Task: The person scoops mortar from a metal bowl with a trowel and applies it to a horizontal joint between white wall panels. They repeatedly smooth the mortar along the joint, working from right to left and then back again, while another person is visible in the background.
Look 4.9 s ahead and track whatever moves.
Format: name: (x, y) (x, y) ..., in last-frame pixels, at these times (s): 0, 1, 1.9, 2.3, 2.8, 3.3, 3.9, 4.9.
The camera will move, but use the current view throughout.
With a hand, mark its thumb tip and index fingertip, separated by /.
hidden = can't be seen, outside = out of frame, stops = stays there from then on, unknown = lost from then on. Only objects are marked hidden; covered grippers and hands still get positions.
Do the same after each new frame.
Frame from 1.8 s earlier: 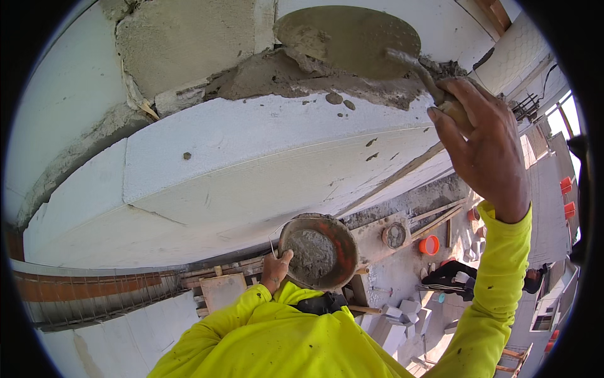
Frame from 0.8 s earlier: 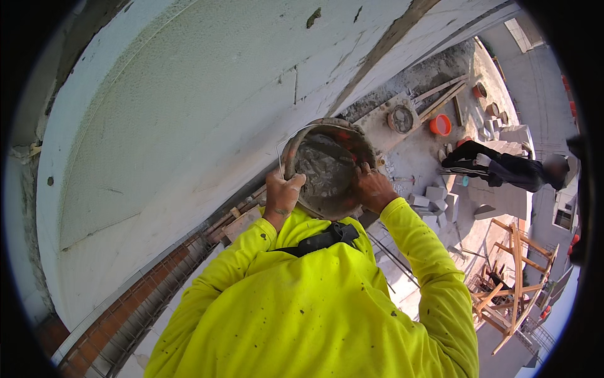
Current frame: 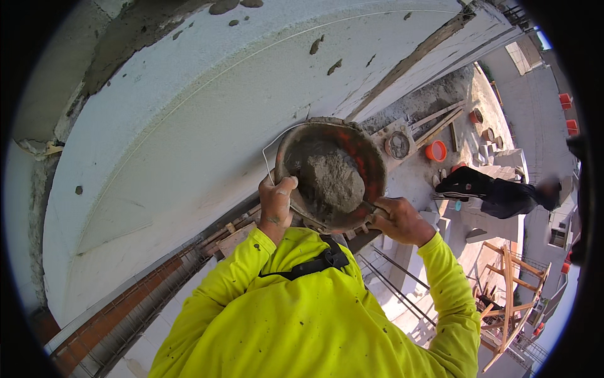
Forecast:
mortar-stained orange bucket: (330, 175) (319, 187) (314, 194) (315, 179) (328, 184) (323, 183) (349, 204) (344, 175)
trowel with wooden handle: (342, 186) (358, 148) (316, 202) (347, 182) outside (370, 148) (352, 211) (401, 163)
left hand: (294, 180)/(292, 162) (291, 193)/(289, 181) (288, 203)/(280, 189) (284, 182)/(283, 179) (297, 186)/(295, 179) (294, 188)/(285, 167) (323, 200)/(321, 173) (306, 172)/(307, 154)
right hand: (374, 219)/(372, 210) (405, 183)/(402, 165) (332, 231)/(330, 225) (394, 209)/(389, 199) outside (415, 186)/(413, 168) (371, 236)/(374, 233) (464, 207)/(456, 191)

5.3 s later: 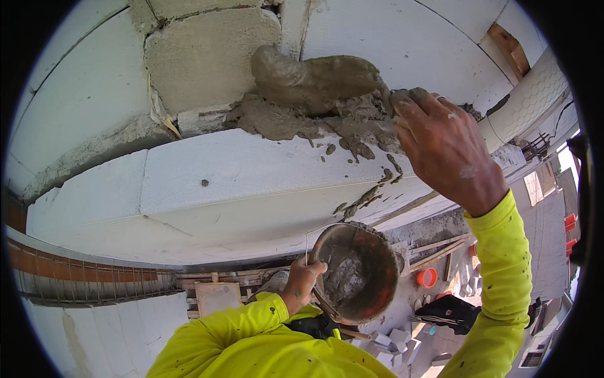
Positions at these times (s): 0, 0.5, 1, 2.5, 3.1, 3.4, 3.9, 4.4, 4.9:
mortar-stained orange bucket: (354, 273) (339, 272) (341, 270) (322, 271) (325, 271) (322, 271) (326, 274) (327, 273) (334, 278)
trowel with wooden handle: (342, 81) (352, 77) (368, 100) (422, 189) (357, 109) (313, 112) (317, 90) (373, 80) (482, 150)
left hand: (325, 265)/(326, 261) (312, 267)/(313, 262) (314, 262)/(316, 254) (295, 265)/(297, 260) (300, 266)/(301, 261) (299, 267)/(299, 263) (305, 267)/(306, 263) (304, 268)/(304, 260) (314, 270)/(315, 262)
right hand: (408, 129)/(403, 106) (408, 140)/(409, 118) (427, 140)/(428, 120) (443, 215)/(451, 205) (404, 144)/(403, 123) (378, 148)/(374, 123) (370, 130)/(366, 110) (434, 145)/(437, 122) (494, 181)/(502, 176)

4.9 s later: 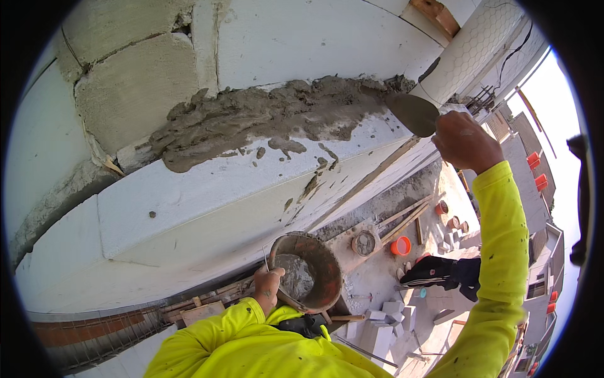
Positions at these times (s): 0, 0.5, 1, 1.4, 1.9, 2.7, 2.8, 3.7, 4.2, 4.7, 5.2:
mortar-stained orange bucket: (305, 272) (309, 272) (309, 270) (296, 270) (297, 271) (361, 269) (372, 265) (379, 250) (237, 52) (100, 85) (84, 116)
trowel with wooden handle: (418, 116) (330, 128) (187, 140) (218, 140) (331, 260) (430, 283) (432, 280) (464, 222) (493, 111) hidden hidden
left hand: (283, 269)/(282, 261) (288, 269)/(288, 259) (290, 268)/(290, 262) (278, 272)/(278, 267) (274, 272)/(272, 262) (346, 255)/(354, 239) (360, 249)/(367, 232) outside/(401, 349) unknown
right hand: (437, 142)/(445, 136) (372, 161)/(378, 143) (265, 168)/(258, 154) (283, 155)/(273, 127) (358, 287)/(357, 272) (406, 305)/(408, 295) (391, 303)/(393, 296) (367, 273)/(376, 263) (402, 166)/(396, 117) (124, 74)/(218, 6) (64, 144)/(102, 65)

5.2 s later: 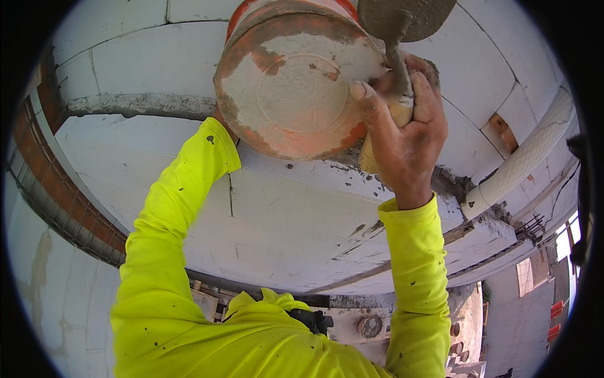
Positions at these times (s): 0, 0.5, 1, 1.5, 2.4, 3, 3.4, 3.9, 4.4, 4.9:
mortar-stained orange bucket: (300, 80) (402, 199) (416, 306) (375, 307) (389, 310) (388, 310) (382, 311) (385, 312) (395, 308) (391, 294)
trowel with wooden handle: (401, 28) (438, 234) (422, 315) (412, 345) (384, 306) (382, 301) (382, 308) (385, 315) (360, 315) (373, 300)
left hand: (260, 61)/(276, 71) (342, 106)/(341, 98) (429, 283)/(459, 237) (369, 283)/(380, 265) (379, 290)/(397, 277) (376, 292)/(396, 277) (372, 294)/(392, 279) (377, 299)/(401, 285) (385, 295)/(411, 284) (372, 278)/(389, 257)
right hand: (351, 92)/(383, 88) (436, 242)/(430, 225) (390, 326)/(391, 316) (389, 334)/(391, 328) (370, 330)/(379, 320) (363, 329)/(368, 326) (366, 335)/(367, 335) (368, 338)/(370, 334) (360, 335)/(358, 338) (372, 329)/(364, 336)

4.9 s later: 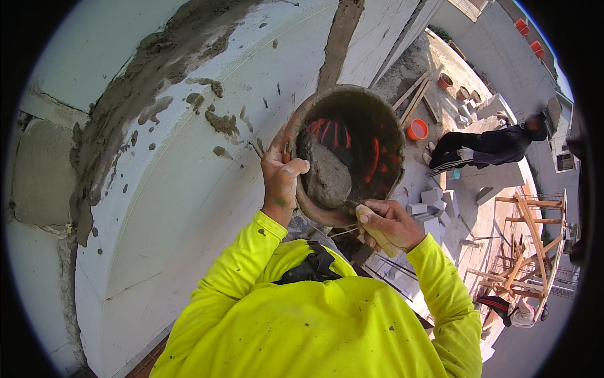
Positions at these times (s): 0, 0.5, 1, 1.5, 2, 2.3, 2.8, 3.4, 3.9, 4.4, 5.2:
mortar-stained orange bucket: (343, 155) (336, 171) (321, 177) (333, 165) (349, 160) (355, 155) (365, 158) (343, 144) (335, 161) (314, 166) (354, 151)
trowel with wooden handle: (332, 181) (292, 35) (36, 132) (348, 136) (344, 172) (354, 161) (354, 175) (328, 172) (120, 14) (209, 29) (357, 153)
left hand: (304, 163)/(298, 120) (303, 178)/(292, 146) (295, 185)/(281, 152) (300, 175)/(294, 134) (318, 162)/(315, 121) (327, 158)/(327, 116) (342, 164)/(355, 122) (305, 157)/(297, 109) (304, 173)/(294, 142) (283, 176)/(270, 145) (323, 160)/(325, 122)
right hand: (363, 215)/(363, 224) (456, 106)/(397, 91) (109, 132)/(75, 106) (381, 180)/(380, 169) (372, 205)/(371, 196) (378, 196)/(380, 194) (367, 204)/(366, 201) (365, 204)/(355, 209) (239, 27)/outside (359, 123)/(311, 56) (372, 193)/(372, 186)

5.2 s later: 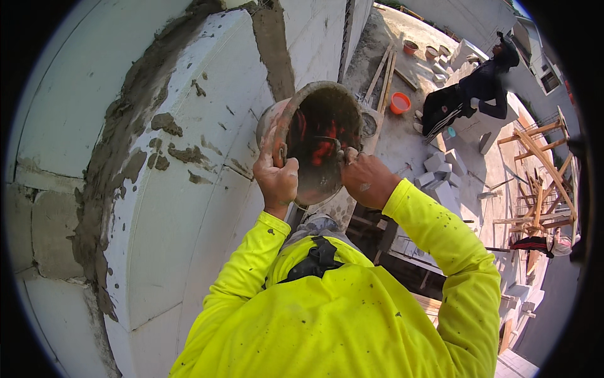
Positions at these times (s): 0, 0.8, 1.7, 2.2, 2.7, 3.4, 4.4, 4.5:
mortar-stained orange bucket: (316, 140) (317, 132) (310, 164) (325, 199) (341, 197) (335, 187) (318, 179) (317, 178)
trowel with wooden handle: (327, 142) (297, 160) (69, 152) (222, 115) (252, 59) (187, 89) (67, 237) (78, 247)
left hand: (291, 159)/(280, 123) (282, 165)/(264, 124) (288, 184)/(269, 161) (303, 197)/(292, 181) (320, 199)/(311, 185) (311, 194)/(300, 176) (298, 187)/(283, 169) (297, 186)/(282, 169)
right hand: (354, 174)/(352, 167) (323, 183)/(321, 192) (148, 138)/(113, 128) (263, 152)/(255, 140) (285, 56)/(270, 47) (218, 57)/(194, 60) (87, 197)/(70, 202) (94, 211)/(75, 216)

